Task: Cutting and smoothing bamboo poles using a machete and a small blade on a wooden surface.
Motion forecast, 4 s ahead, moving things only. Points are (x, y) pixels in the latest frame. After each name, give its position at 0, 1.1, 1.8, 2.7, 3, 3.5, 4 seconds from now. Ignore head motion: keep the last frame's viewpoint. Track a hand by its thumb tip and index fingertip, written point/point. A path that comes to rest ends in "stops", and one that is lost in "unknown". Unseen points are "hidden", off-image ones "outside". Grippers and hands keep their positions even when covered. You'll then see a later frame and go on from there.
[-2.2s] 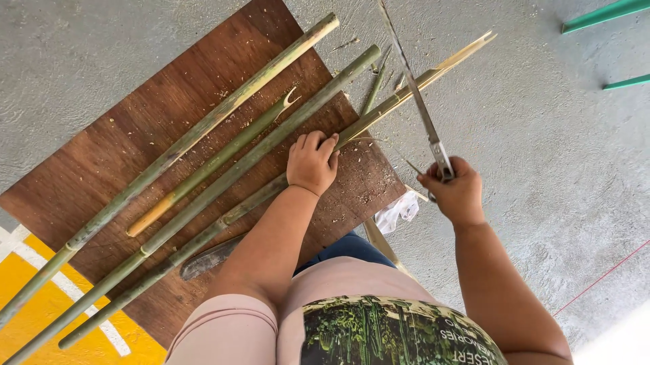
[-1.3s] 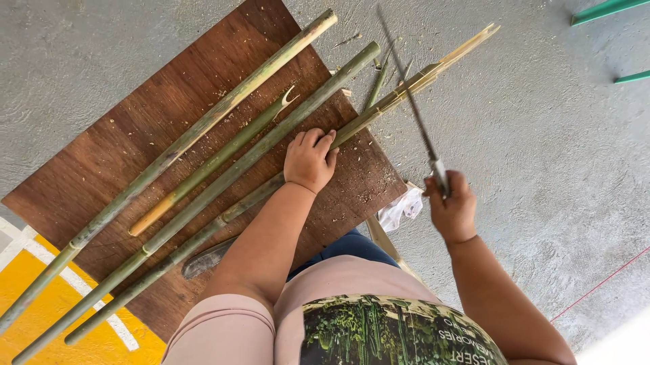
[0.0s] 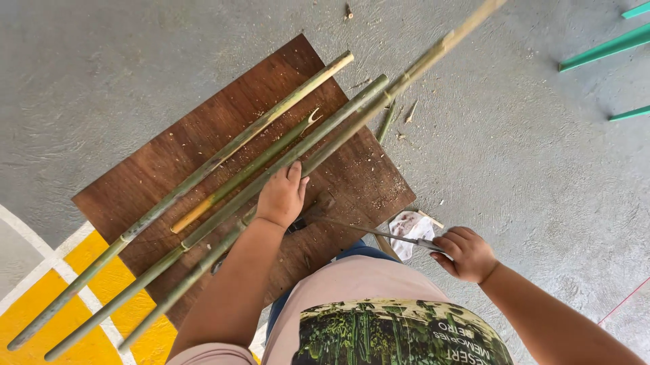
bamboo pole with split, splintered end: (289, 182) (223, 238) (173, 235) (220, 256) (225, 249) (186, 229) (232, 282)
machete: (295, 226) (295, 226) (335, 271) (350, 224) (362, 200) (404, 191) (393, 188)
small hand saw with metal loop handle: (391, 236) (263, 317) (292, 308) stops
left hand: (304, 180)/(295, 164) (210, 273)/(198, 247) (158, 282)/(143, 256) (280, 241)/(274, 243) (284, 247)/(294, 224) (83, 312)/(101, 211) outside
right hand: (431, 249)/(437, 237) (316, 256)/(307, 242) (361, 230)/(362, 217) (322, 231)/(336, 214) (325, 218)/(342, 204) (342, 201)/(361, 188) (343, 209)/(358, 191)

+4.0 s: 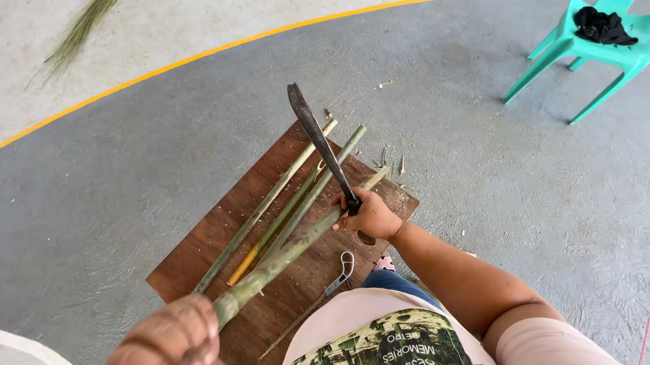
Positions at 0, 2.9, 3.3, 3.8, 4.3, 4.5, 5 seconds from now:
bamboo pole with split, splintered end: (259, 279) hidden (211, 301) (237, 286) (258, 279) (267, 270) (279, 273)
machete: (331, 162) (361, 213) (357, 223) (360, 219) (369, 210) (381, 215) (395, 206)
right hand: (340, 225)/(346, 207) (373, 247)/(377, 249) (375, 246)/(379, 248) (382, 242)/(385, 242) (386, 246)/(397, 243) (398, 244)/(408, 240) (403, 240)/(413, 241)

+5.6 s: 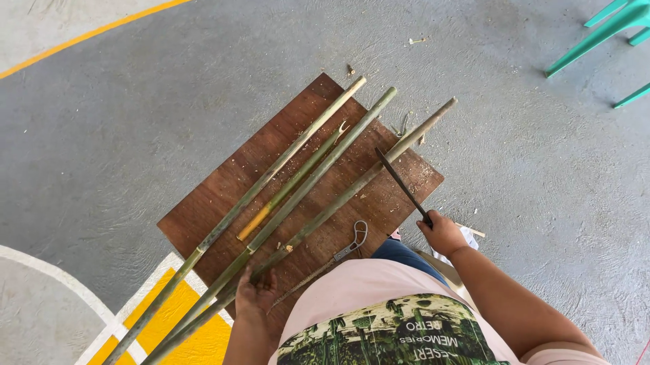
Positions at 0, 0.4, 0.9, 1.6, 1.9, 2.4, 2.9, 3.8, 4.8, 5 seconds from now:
bamboo pole with split, splintered end: (300, 236) (308, 233) (326, 224) (336, 218) (341, 215) (336, 220) (334, 221) (333, 221) (329, 219) (328, 218)
machete: (407, 193) (407, 197) (424, 198) (426, 192) (421, 186) (416, 188) (409, 185) (414, 189) (417, 193) (407, 182)
left hand: (244, 267)/(252, 265) (282, 252)/(280, 257) (310, 248)/(306, 231) (333, 230)/(333, 212) (340, 220)/(334, 208) (392, 183)/(379, 174) (386, 186)/(384, 175) stops
right hand: (417, 223)/(427, 225) (419, 228)/(428, 227) (432, 230)/(438, 227) (434, 222)/(441, 220) (433, 211)/(439, 215) (430, 215)/(436, 219) (425, 210)/(432, 215) (429, 214)/(437, 218) (431, 214)/(438, 219) (424, 205)/(431, 211)

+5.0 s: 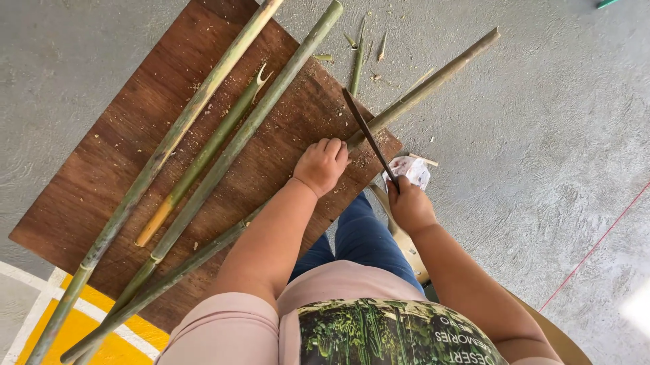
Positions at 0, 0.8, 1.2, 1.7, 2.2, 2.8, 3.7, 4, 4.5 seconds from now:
bamboo pole with split, splintered end: (269, 206) (290, 194) (285, 193) (284, 201) (282, 200) (289, 193) (288, 187) (284, 188) (270, 188)
machete: (376, 150) (364, 141) (377, 162) (377, 162) (377, 162) (382, 172) (373, 147) (395, 182) (410, 195)
left hand: (347, 157)/(344, 146) (344, 161)/(336, 143) (343, 159)/(335, 142) (343, 156)/(334, 143) (342, 154)/(333, 137) (346, 158)/(341, 141) (346, 158)/(337, 139) (346, 156)/(335, 144) (321, 158)/(312, 145)
right hand: (391, 186)/(399, 191) (383, 179)/(391, 184) (393, 196)/(402, 198) (392, 194)/(401, 197) (392, 195)/(400, 199) (398, 205)/(406, 209) (392, 190)/(400, 194) (411, 217)/(419, 219) (415, 213)/(423, 205)

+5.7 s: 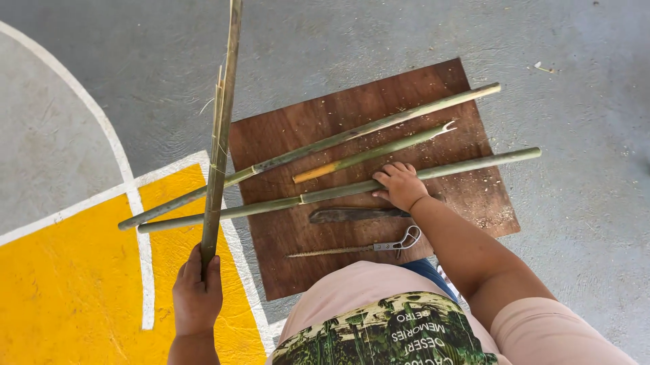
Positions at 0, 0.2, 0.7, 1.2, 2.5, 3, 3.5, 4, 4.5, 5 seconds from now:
bamboo pole with split, splintered end: (214, 198) (216, 210) (236, 213) (239, 212) (258, 227) (292, 215) (309, 212) (325, 240) (335, 239) (335, 239)
long green bamboo pole: (345, 190) (344, 185) (329, 151) (323, 145) (311, 165) stops
machete: (371, 213) (371, 213) (371, 213) (371, 213) (371, 213) (370, 204) (450, 246) (474, 253) (455, 243) (453, 245)
left hand: (216, 259)/(200, 246) (215, 264)/(199, 251) (228, 270)/(214, 253) (226, 266)/(214, 249) (250, 258)/(241, 240) (292, 221)/(289, 203) (315, 219)/(314, 204) (364, 241)/(368, 223) (331, 197)/(325, 193) (266, 169)/(275, 180)
right hand: (375, 195)/(375, 175) (372, 186)/(373, 169) (362, 153)/(363, 136) (353, 142)/(350, 126) (382, 161)/(391, 141) (388, 237)/(383, 210) (474, 263)/(482, 244) (495, 286)/(511, 278) (472, 277)/(484, 271) (473, 277)/(484, 271)

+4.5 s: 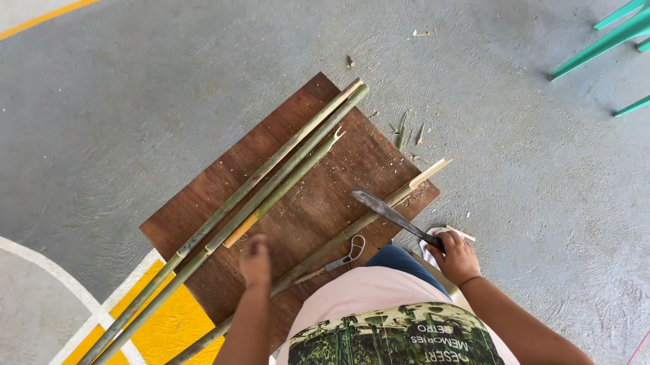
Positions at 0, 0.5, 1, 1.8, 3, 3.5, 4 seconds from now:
bamboo pole with split, splintered end: (300, 271) (300, 271) (300, 271) (309, 258) (310, 250) (310, 244) (307, 230)
machete: (402, 221) (402, 224) (410, 213) (406, 216) (420, 183) (455, 129) (459, 149)
left hand: (270, 238)/(265, 236) (204, 239)/(220, 244) (221, 247)/(226, 256) (316, 263)/(312, 248) (316, 252)/(308, 243) (315, 256)/(306, 242) (311, 239)/(299, 238)
right hand: (429, 246)/(438, 235) (430, 246)/(439, 234) (434, 240)/(442, 231) (430, 238)/(434, 234) (422, 228)/(432, 222) (413, 167)/(424, 167) (417, 174)/(429, 172)

